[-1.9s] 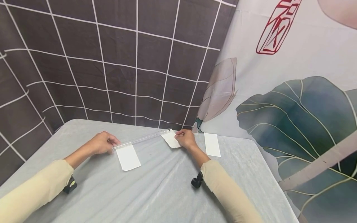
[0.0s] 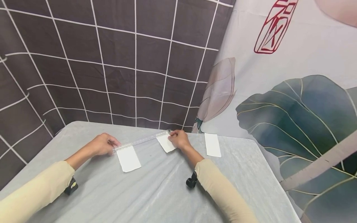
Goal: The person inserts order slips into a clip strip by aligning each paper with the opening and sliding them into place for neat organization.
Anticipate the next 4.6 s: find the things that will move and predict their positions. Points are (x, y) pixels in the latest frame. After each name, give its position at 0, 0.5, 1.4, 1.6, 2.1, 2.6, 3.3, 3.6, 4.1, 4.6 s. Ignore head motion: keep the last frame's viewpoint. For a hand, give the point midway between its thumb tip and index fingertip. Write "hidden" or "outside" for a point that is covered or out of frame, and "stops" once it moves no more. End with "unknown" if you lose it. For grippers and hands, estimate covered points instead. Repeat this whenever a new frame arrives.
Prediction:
white paper order slip: (167, 142) (165, 143) (162, 144) (162, 144) (161, 145) (160, 145) (158, 146) (156, 147) (154, 148) (151, 149)
right hand: (171, 137) (170, 137) (166, 139) (166, 139) (166, 139) (164, 140) (162, 140) (160, 141) (157, 142) (154, 143)

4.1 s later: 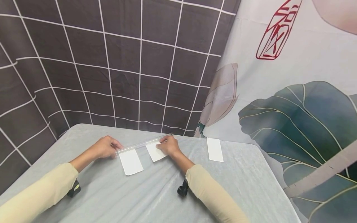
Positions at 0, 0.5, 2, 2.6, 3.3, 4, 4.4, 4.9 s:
white paper order slip: (156, 151) (154, 152) (148, 153) stops
right hand: (159, 145) (157, 146) (152, 147) (157, 149) (166, 149) (178, 146) (185, 146) (195, 146)

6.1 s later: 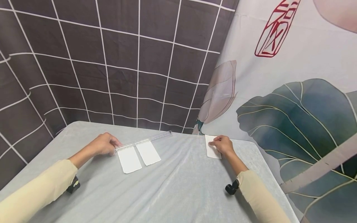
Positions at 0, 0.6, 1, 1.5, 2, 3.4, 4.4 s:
white paper order slip: (213, 147) (213, 147) (213, 146) (212, 145) (207, 143) (195, 144) (189, 143)
right hand: (215, 143) (218, 144) (218, 143) (217, 141) (212, 140) (200, 141) (194, 139)

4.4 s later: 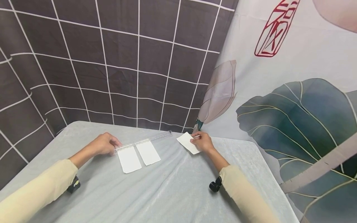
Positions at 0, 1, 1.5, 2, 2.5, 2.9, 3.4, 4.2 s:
white paper order slip: (189, 143) (181, 141) (178, 141) (176, 140) (175, 141) (174, 141) (173, 141) (169, 143)
right hand: (194, 139) (187, 137) (183, 137) (181, 137) (179, 137) (179, 137) (177, 138) (173, 139)

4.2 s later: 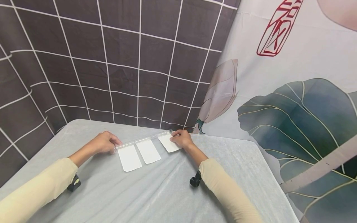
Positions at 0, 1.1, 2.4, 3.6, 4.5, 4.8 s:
clear plastic clip strip: (143, 139) (144, 139) (143, 140) (150, 137) (168, 137) (172, 137)
white paper order slip: (129, 157) (129, 157) (129, 158) (132, 153) (149, 148) (154, 148)
white paper order slip: (148, 151) (148, 151) (148, 152) (152, 150) (168, 149) (172, 148)
white paper order slip: (170, 142) (165, 145) (165, 147) (169, 147) (185, 149) (190, 149)
left hand: (116, 150) (116, 150) (117, 150) (124, 142) (143, 137) (149, 137)
right hand: (173, 138) (169, 138) (172, 133) (179, 134) (197, 137) (201, 138)

